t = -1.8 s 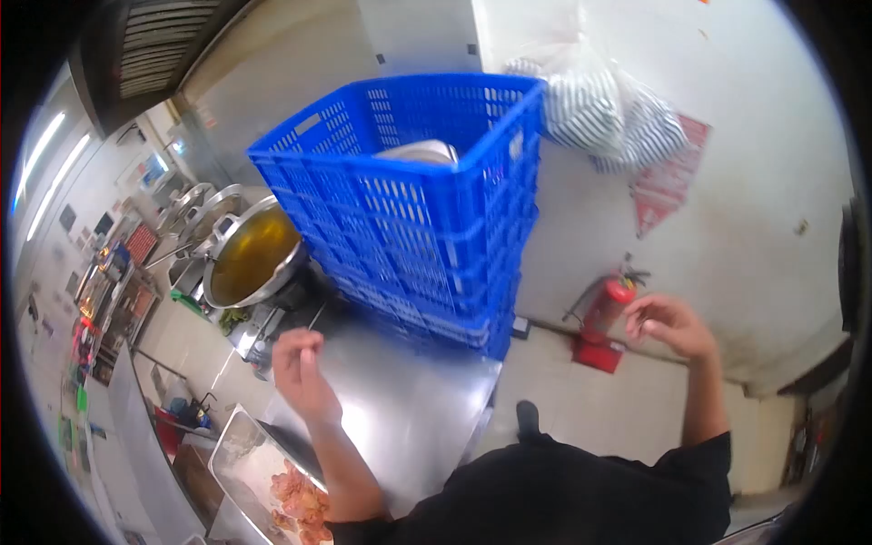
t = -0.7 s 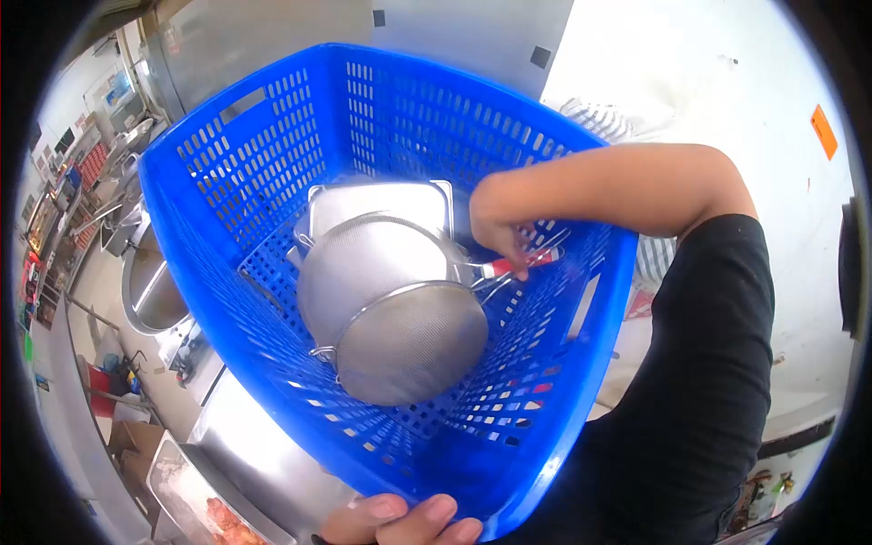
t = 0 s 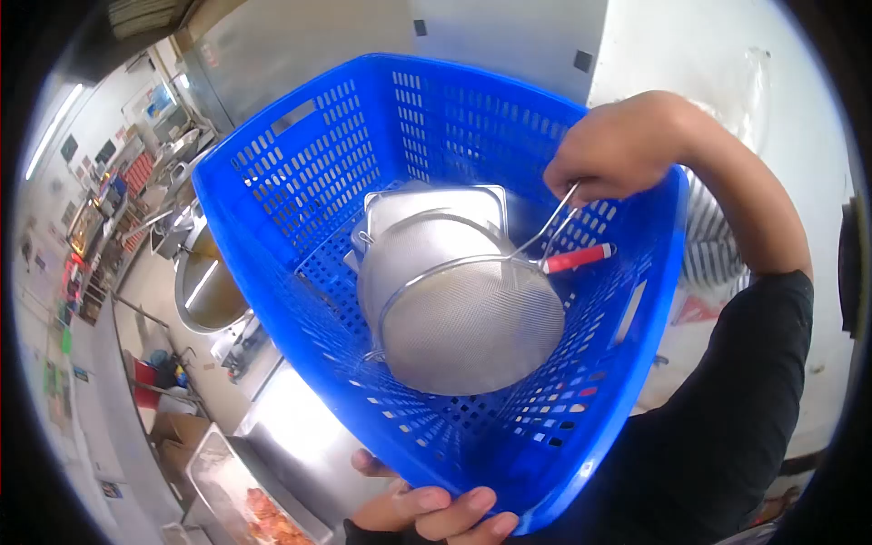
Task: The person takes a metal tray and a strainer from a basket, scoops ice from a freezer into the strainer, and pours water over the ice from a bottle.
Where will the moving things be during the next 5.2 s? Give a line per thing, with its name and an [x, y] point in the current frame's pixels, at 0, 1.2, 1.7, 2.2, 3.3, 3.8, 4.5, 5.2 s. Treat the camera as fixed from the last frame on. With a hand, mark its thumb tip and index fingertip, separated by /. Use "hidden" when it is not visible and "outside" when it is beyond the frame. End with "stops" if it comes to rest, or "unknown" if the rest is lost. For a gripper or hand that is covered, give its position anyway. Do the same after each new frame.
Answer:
wire-handled mesh strainer: [470, 324] outside [480, 15] outside outside [495, 346] hidden hidden
deep stainless steel tray: [433, 218] [433, 218] [444, 224] [441, 243] [341, 74] hidden hidden hidden
left hand: [513, 533]/[492, 513] [416, 141]/[404, 128] [434, 173]/[416, 172] [432, 141]/[407, 139] [253, 11]/[237, 41] unknown
right hand: [581, 204]/[579, 193] [674, 130]/[679, 136] [674, 136]/[670, 127] [695, 140]/[696, 109] [714, 146]/[722, 107] [729, 176]/[750, 143] outside unknown

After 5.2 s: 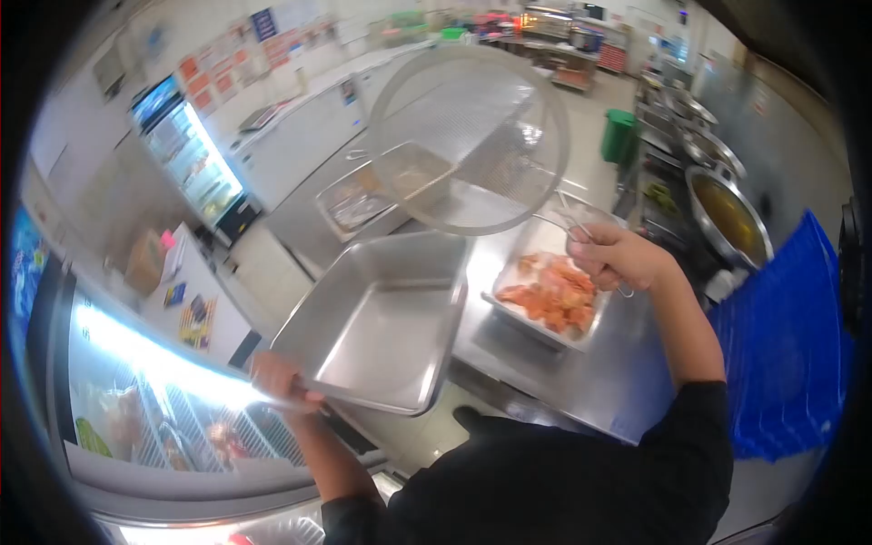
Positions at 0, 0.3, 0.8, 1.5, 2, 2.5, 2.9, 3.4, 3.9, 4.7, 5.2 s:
wire-handled mesh strainer: [467, 140] [356, 124] [256, 232] [184, 206] [180, 186] [201, 136] [224, 127] [260, 94] [318, 62] [395, 32] [421, 11]
deep stainless steel tray: [377, 324] [333, 290] [256, 262] [185, 217] [175, 193] [204, 147] [226, 122] [272, 106] [307, 100] [376, 76] [418, 55]
left hand: [320, 391]/[296, 366] [297, 331]/[262, 310] [212, 266]/[199, 264] [158, 214]/[151, 219] [160, 178]/[154, 182] [178, 167]/[185, 166] [220, 138]/[228, 140] [258, 107]/[264, 112] [294, 98]/[297, 104] [366, 77]/[366, 83] [407, 58]/[409, 61]
right hand: [573, 242]/[590, 255] [439, 151]/[453, 180] [278, 164]/[299, 161] [194, 160]/[195, 156] [184, 162]/[184, 170] [209, 122]/[211, 128] [233, 114]/[237, 117] [271, 82]/[274, 82] [323, 47]/[320, 50] [398, 25]/[394, 27] [416, 9]/[418, 12]

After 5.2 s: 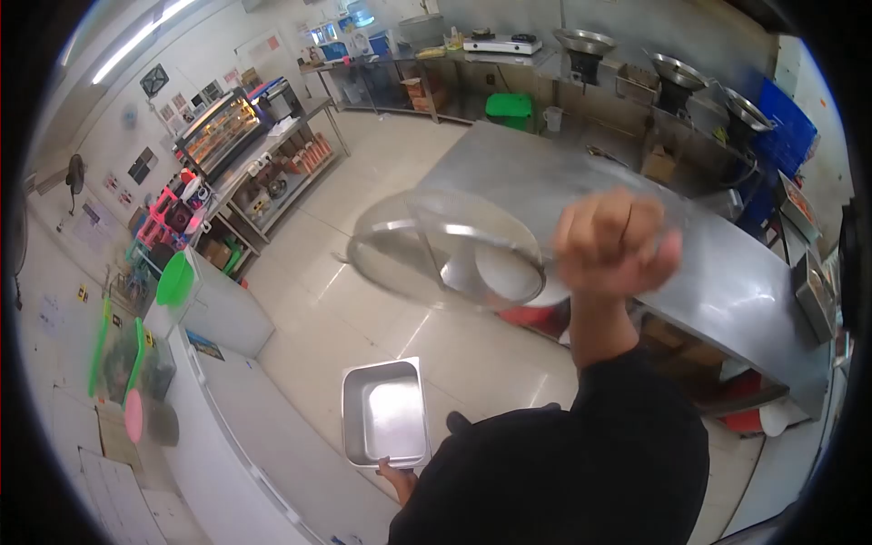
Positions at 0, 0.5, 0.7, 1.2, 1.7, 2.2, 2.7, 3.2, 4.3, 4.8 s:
wire-handled mesh strainer: [447, 251] [355, 97] [337, 80] [310, 106] [339, 92] [342, 74] [345, 66] [339, 60] [309, 67] [296, 72]
deep stainless steel tray: [384, 413] [331, 277] [318, 243] [308, 166] [341, 103] [343, 75] [346, 65] [340, 59] [310, 66] [296, 72]
left hand: [384, 456]/[382, 450] [315, 301]/[306, 308] [303, 263]/[299, 269] [290, 171]/[293, 179] [320, 105]/[326, 113] [328, 85]/[334, 89] [335, 70]/[338, 74] [334, 69]/[333, 72] [305, 72]/[304, 74] [293, 79]/[292, 81]
right hand: [680, 240]/[632, 257] [332, 172]/[337, 165] [318, 131]/[321, 128] [325, 73]/[332, 76] [361, 68]/[362, 71] [360, 57]/[359, 60] [358, 55]/[359, 56] [344, 48]/[346, 48] [314, 59]/[315, 59] [300, 63]/[301, 65]

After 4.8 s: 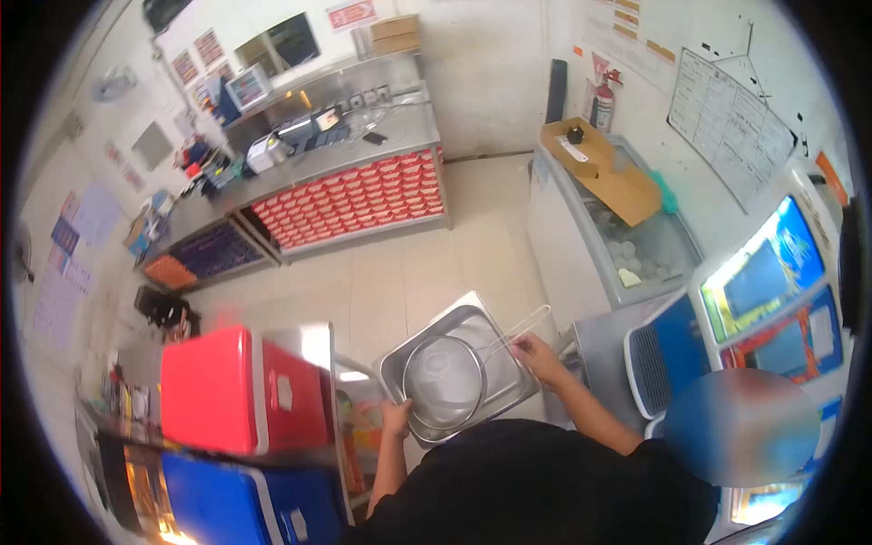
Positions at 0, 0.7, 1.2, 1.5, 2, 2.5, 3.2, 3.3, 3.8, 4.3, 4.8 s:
wire-handled mesh strainer: [444, 381] [464, 167] [485, 121] [506, 111] [532, 115] [543, 114] [523, 106] [524, 109] [537, 114] [539, 126] [540, 125]
deep stainless steel tray: [455, 371] [476, 166] [493, 118] [516, 113] [540, 119] [552, 120] [531, 111] [531, 113] [544, 118] [547, 130] [545, 130]
brown cardboard box: [597, 166] [597, 166] [615, 160] [628, 168] [655, 212] [637, 235] stops
sliding glass freezer lid: hidden hidden [599, 174] [599, 174] [599, 174] [599, 174] [600, 172] [603, 174] [625, 201] [635, 207] [635, 207]
left hand: [411, 400]/[407, 394] [448, 174]/[447, 173] [473, 122]/[475, 126] [494, 107]/[495, 110] [518, 108]/[520, 111] [530, 106]/[531, 108] [512, 98]/[513, 101] [512, 99]/[513, 102] [525, 105]/[527, 108] [527, 116]/[528, 118] [531, 114]/[532, 117]
right hand: [510, 348]/[511, 341] [621, 208]/[614, 219] [641, 193]/[645, 203] [651, 178]/[655, 188] [668, 190]/[676, 199] [593, 179]/[620, 174] [586, 135]/[590, 137] [588, 138]/[592, 140] [613, 165]/[617, 166] [609, 162]/[615, 162] [572, 182]/[571, 185]

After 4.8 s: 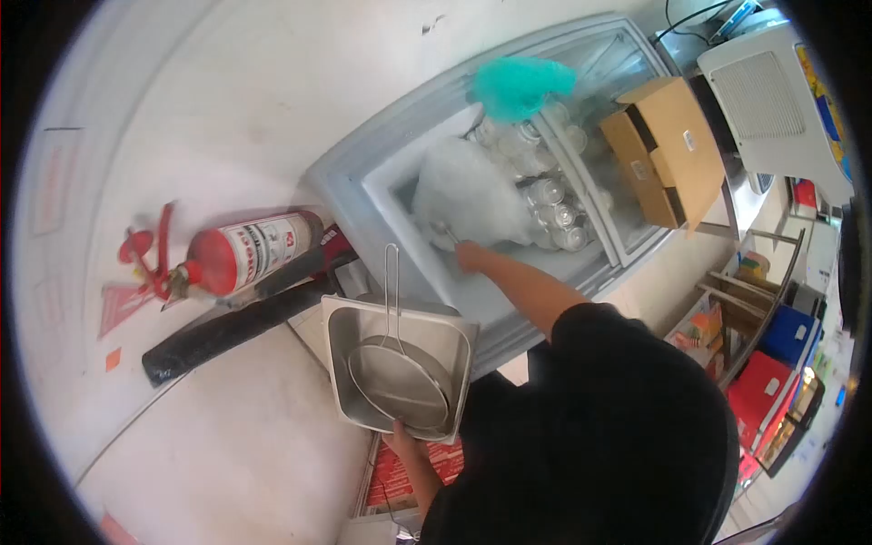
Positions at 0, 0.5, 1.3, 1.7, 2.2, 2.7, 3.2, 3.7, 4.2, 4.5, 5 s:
deep stainless steel tray: [399, 369] [398, 375] [406, 365] [408, 364] [407, 364] [415, 365] [421, 364] [427, 361] [428, 365] [432, 367] [427, 357]
metal ice scoop: [443, 232] [439, 221] [517, 213] [519, 217] [541, 220] [512, 212] [476, 179] [475, 210] [471, 193] [483, 204] [515, 233]
right hand: [463, 263]/[466, 263] [447, 230]/[449, 231] [544, 213]/[548, 214] [545, 219]/[548, 220] [553, 234]/[557, 233] [535, 220]/[540, 222] [494, 179]/[494, 178] [490, 197]/[492, 194] [482, 181]/[483, 178] [512, 176]/[511, 173] [555, 249]/[547, 241]

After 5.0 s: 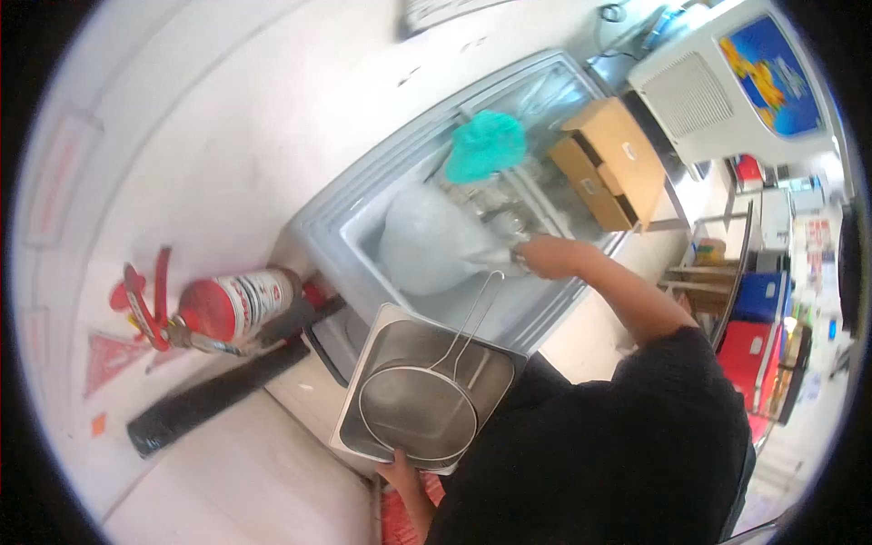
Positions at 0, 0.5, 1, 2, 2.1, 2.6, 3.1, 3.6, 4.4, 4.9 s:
wire-handled mesh strainer: [418, 413] [582, 220] [649, 150] [637, 139] stops
deep stainless steel tray: [425, 391] [575, 201] [638, 146] [632, 154] stops
metal ice scoop: [493, 258] [701, 296] [735, 304] [495, 178] [461, 202] [423, 204] [466, 205] [460, 192] [429, 193] [444, 173]
green plastic bag: [486, 144] [486, 144] [486, 144] [486, 144] [486, 144] [486, 144] [486, 144] [486, 144] [446, 174] [435, 151]
left hand: [400, 448]/[382, 443] [522, 265]/[495, 258] [618, 163]/[599, 157] [404, 272]/[402, 265] [398, 273]/[397, 266] [391, 279]/[389, 272] stops
right hand: [530, 266]/[521, 261] [717, 310]/[715, 301] [752, 291]/[749, 290] [496, 147]/[494, 175] [451, 176]/[457, 194] [409, 189]/[415, 202] [457, 178]/[458, 197] [442, 172]/[450, 184] [424, 191]/[432, 199] [430, 161]/[439, 169]

